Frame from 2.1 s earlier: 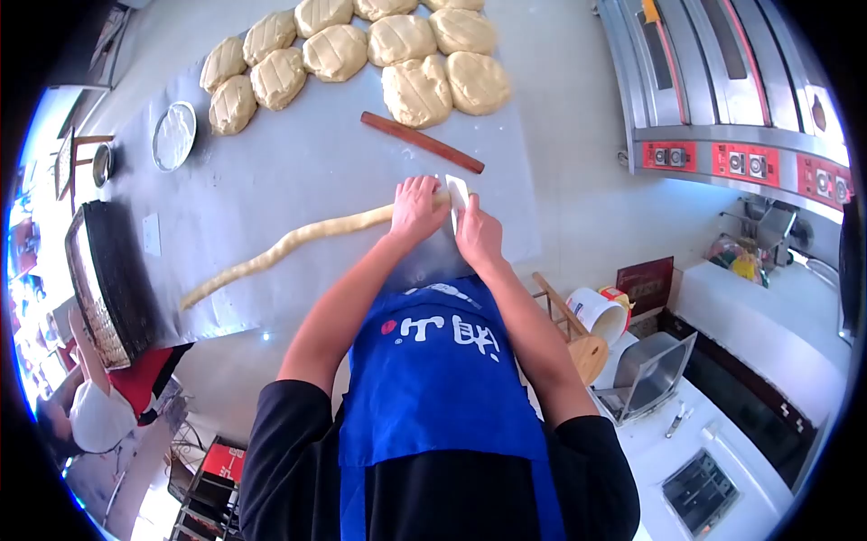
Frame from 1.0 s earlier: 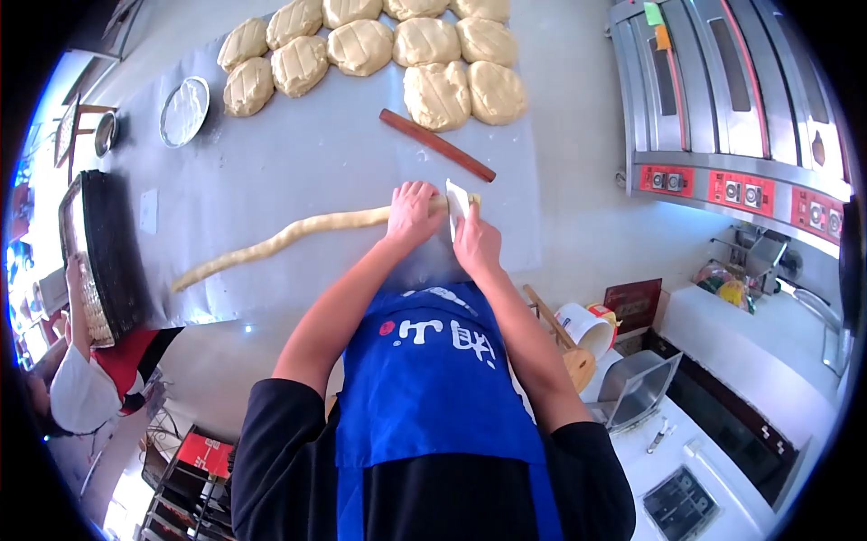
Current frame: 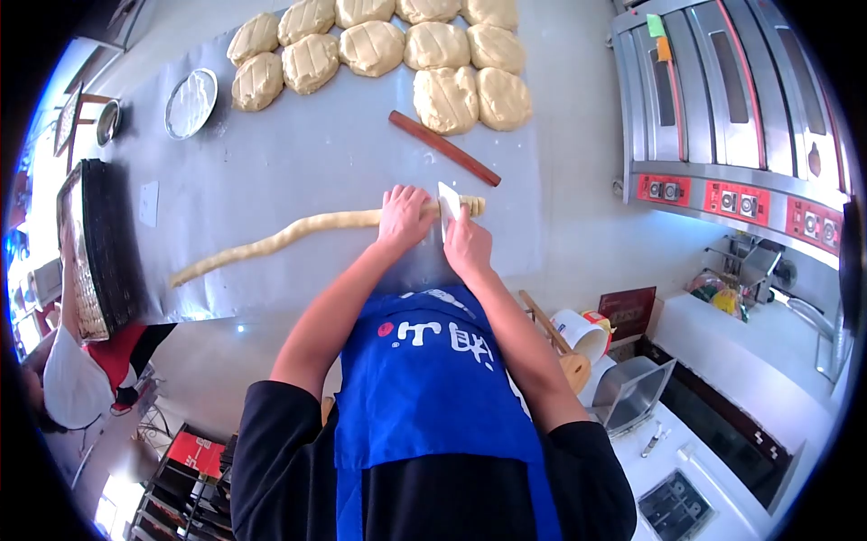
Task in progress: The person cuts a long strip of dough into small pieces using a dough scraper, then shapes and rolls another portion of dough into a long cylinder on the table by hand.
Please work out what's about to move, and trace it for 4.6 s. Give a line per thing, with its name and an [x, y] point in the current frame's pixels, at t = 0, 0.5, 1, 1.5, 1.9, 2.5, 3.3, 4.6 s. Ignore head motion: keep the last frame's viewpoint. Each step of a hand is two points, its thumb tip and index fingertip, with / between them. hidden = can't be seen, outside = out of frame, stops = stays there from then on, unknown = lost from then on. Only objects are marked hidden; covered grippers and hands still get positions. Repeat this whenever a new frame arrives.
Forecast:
white plastic dough scraper: [448, 202] [441, 204] [433, 204] [423, 206] [418, 204] [404, 211] [392, 210] [368, 215]
long dough strip: [314, 222] [310, 223] [307, 224] [305, 225] [303, 225] [296, 229] [289, 232] [285, 235]
left hand: [431, 208]/[428, 197] [422, 212]/[419, 202] [413, 216]/[411, 203] [406, 219]/[403, 208] [402, 220]/[397, 208] [391, 223]/[389, 211] [382, 222]/[380, 211] [365, 228]/[360, 215]
right hand: [451, 219]/[458, 214] [441, 222]/[451, 214] [436, 224]/[443, 217] [427, 226]/[433, 219] [419, 225]/[426, 219] [408, 230]/[415, 223] [396, 226]/[402, 219] [370, 234]/[376, 226]

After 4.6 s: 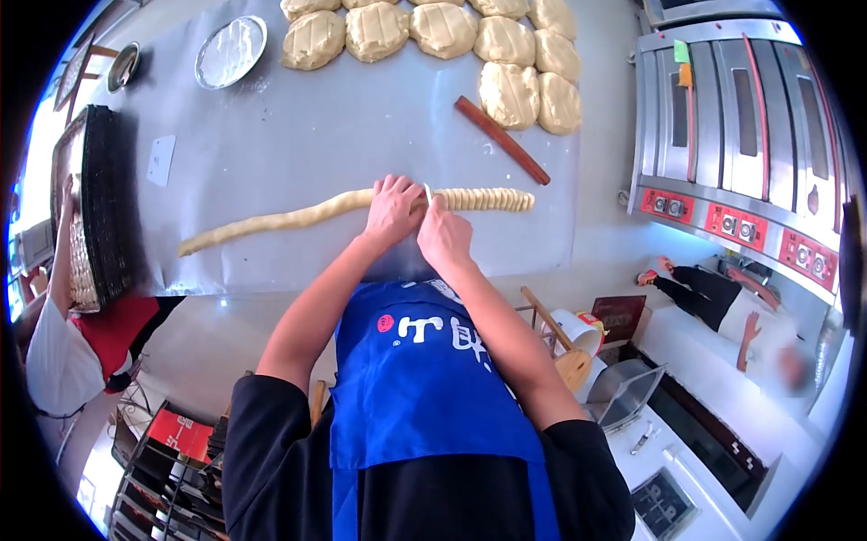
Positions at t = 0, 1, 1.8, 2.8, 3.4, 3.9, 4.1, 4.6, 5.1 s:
white plastic dough scraper: [428, 196] [469, 215] [500, 217] [506, 216] [475, 160] [421, 189] [441, 217] [454, 234] [512, 241]
long dough strip: [329, 207] [309, 215] [302, 222] [279, 222] stops
short row of sliced dough pieces: [507, 200] [507, 200] [507, 200] [500, 203] [466, 183] [227, 167] [194, 160] [163, 140] [169, 145]
left hand: [422, 209]/[418, 195] [387, 225]/[365, 202] [365, 225]/[352, 200] [517, 211]/[543, 193] [456, 134]/[469, 130] [192, 166]/[206, 151] [164, 161]/[176, 148] [131, 134]/[139, 152] [339, 189]/[329, 171]
right hand: [428, 216]/[435, 209] [475, 223]/[479, 203] [505, 227]/[521, 220] [505, 213]/[497, 221] [481, 153]/[487, 169] [444, 188]/[448, 209] [462, 217]/[457, 222] [475, 239]/[474, 236] [529, 251]/[522, 247]

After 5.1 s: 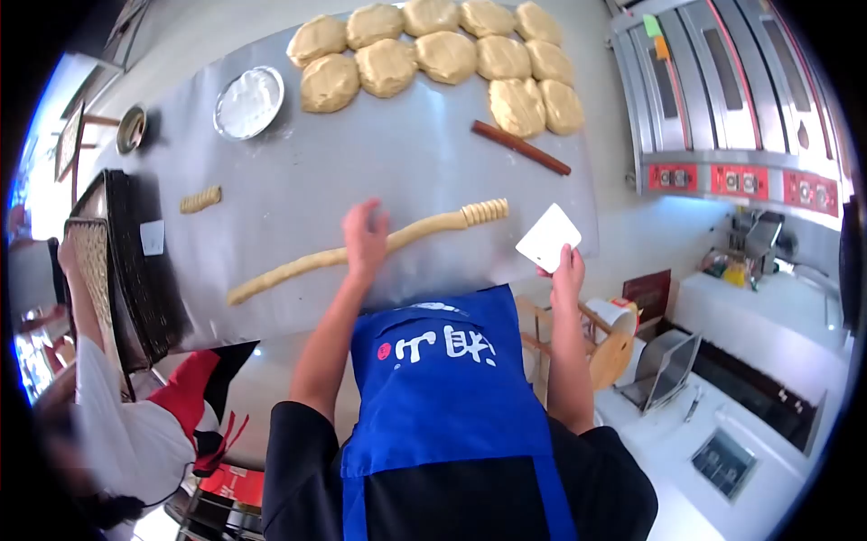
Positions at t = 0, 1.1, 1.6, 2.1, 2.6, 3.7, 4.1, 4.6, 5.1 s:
white plastic dough scraper: [549, 238] [474, 218] [468, 210] [466, 215] [465, 210] [451, 214] [445, 217] [436, 217] [426, 220]
left hand: [387, 218]/[374, 203] [461, 224]/[457, 211] [458, 223]/[457, 213] [454, 222]/[451, 214] [447, 223]/[444, 216] [437, 228]/[434, 220] [434, 225]/[431, 217] [430, 228]/[426, 220] [424, 229]/[419, 220]
right hand: [566, 244]/[558, 242] [482, 236]/[486, 239] [470, 224]/[475, 226] [472, 229]/[477, 232] [469, 227]/[474, 226] [457, 231]/[462, 230] [450, 231]/[455, 227] [440, 232]/[444, 226] [431, 235]/[436, 228]

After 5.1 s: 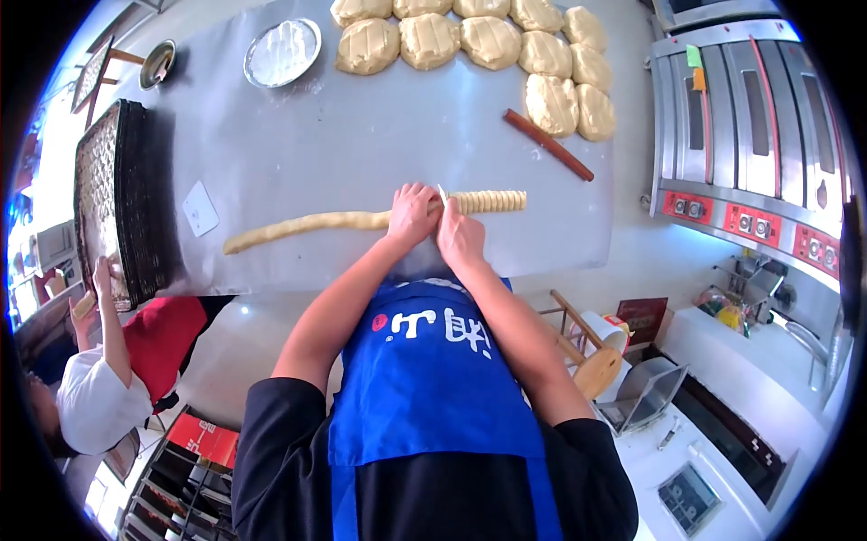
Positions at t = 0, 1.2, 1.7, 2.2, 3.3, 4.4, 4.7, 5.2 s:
white plastic dough scraper: [442, 197] [437, 202] [430, 202] [422, 205] [408, 209] [434, 224] [512, 246] [501, 257]
long dough strip: [340, 219] [332, 220] [328, 220] [327, 221] [320, 222] [318, 222] [340, 219] [334, 220]
left hand: [438, 207]/[434, 197] [421, 211]/[416, 202] [416, 215]/[411, 205] [409, 212]/[405, 203] [396, 222]/[391, 212] [394, 225]/[386, 205] [448, 206]/[448, 186] [509, 217]/[534, 194]
right hand: [444, 214]/[451, 208] [439, 215]/[446, 210] [434, 216]/[441, 213] [425, 219]/[432, 215] [411, 223]/[420, 218] [439, 230]/[447, 218] [521, 252]/[520, 256] [508, 262]/[501, 266]

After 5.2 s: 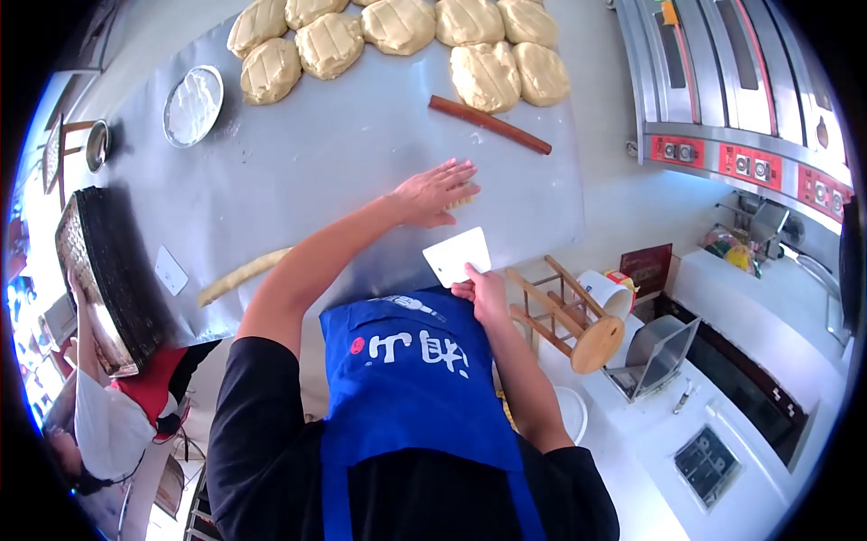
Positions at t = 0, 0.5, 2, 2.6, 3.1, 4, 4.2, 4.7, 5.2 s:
white plastic dough scraper: [458, 257] [458, 195] [439, 241] [409, 225] [413, 257] [399, 252] [402, 256] [379, 268] [320, 261]
long dough strip: [264, 264] [264, 264] [264, 264] [289, 257] stops
longer row of sliced dough pieces: [457, 203] [454, 167] [154, 205] stops
left hand: [453, 218]/[477, 187] [464, 166]/[468, 152] [255, 232]/[228, 221] [308, 274]/[285, 253] [336, 260]/[327, 241] [324, 260]/[304, 242] [319, 261]/[300, 241] [337, 260]/[324, 237] [324, 250]/[321, 240]
right hand: [465, 263]/[461, 267] [458, 190]/[455, 206] [458, 244]/[455, 239] [428, 221]/[422, 230] [429, 263]/[426, 260] [418, 265]/[414, 253] [423, 268]/[417, 257] [386, 275]/[391, 268] [329, 282]/[330, 271]

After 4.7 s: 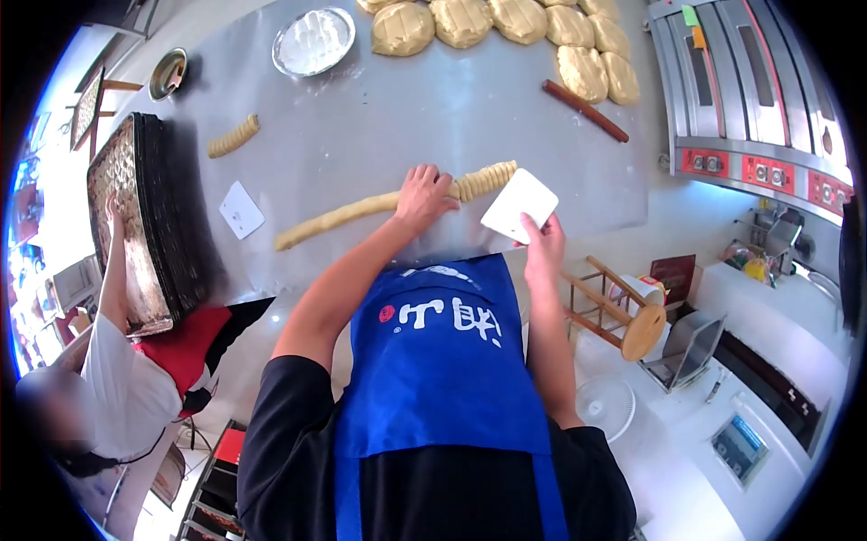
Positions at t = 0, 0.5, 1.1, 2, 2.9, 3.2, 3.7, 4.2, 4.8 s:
white plastic dough scraper: [519, 206] [454, 198] [453, 187] [450, 184] [435, 190] [439, 186] [431, 186] [423, 186] [417, 187]
long dough strip: [396, 200] [397, 200] [397, 200] [391, 200] [385, 202] [383, 202] [380, 202] [377, 203] [373, 205]
left hand: [457, 207]/[448, 183] [446, 196]/[444, 186] [448, 195]/[445, 185] [440, 194]/[437, 184] [428, 199]/[426, 188] [422, 199]/[420, 188] [419, 198]/[416, 186] [414, 198]/[412, 188] [403, 197]/[399, 189]
right hand: [528, 211]/[527, 208] [460, 219]/[463, 209] [458, 207]/[461, 210] [453, 198]/[459, 204] [440, 208]/[446, 210] [442, 204]/[450, 207] [435, 201]/[442, 205] [426, 201]/[433, 206] [419, 205]/[427, 209]

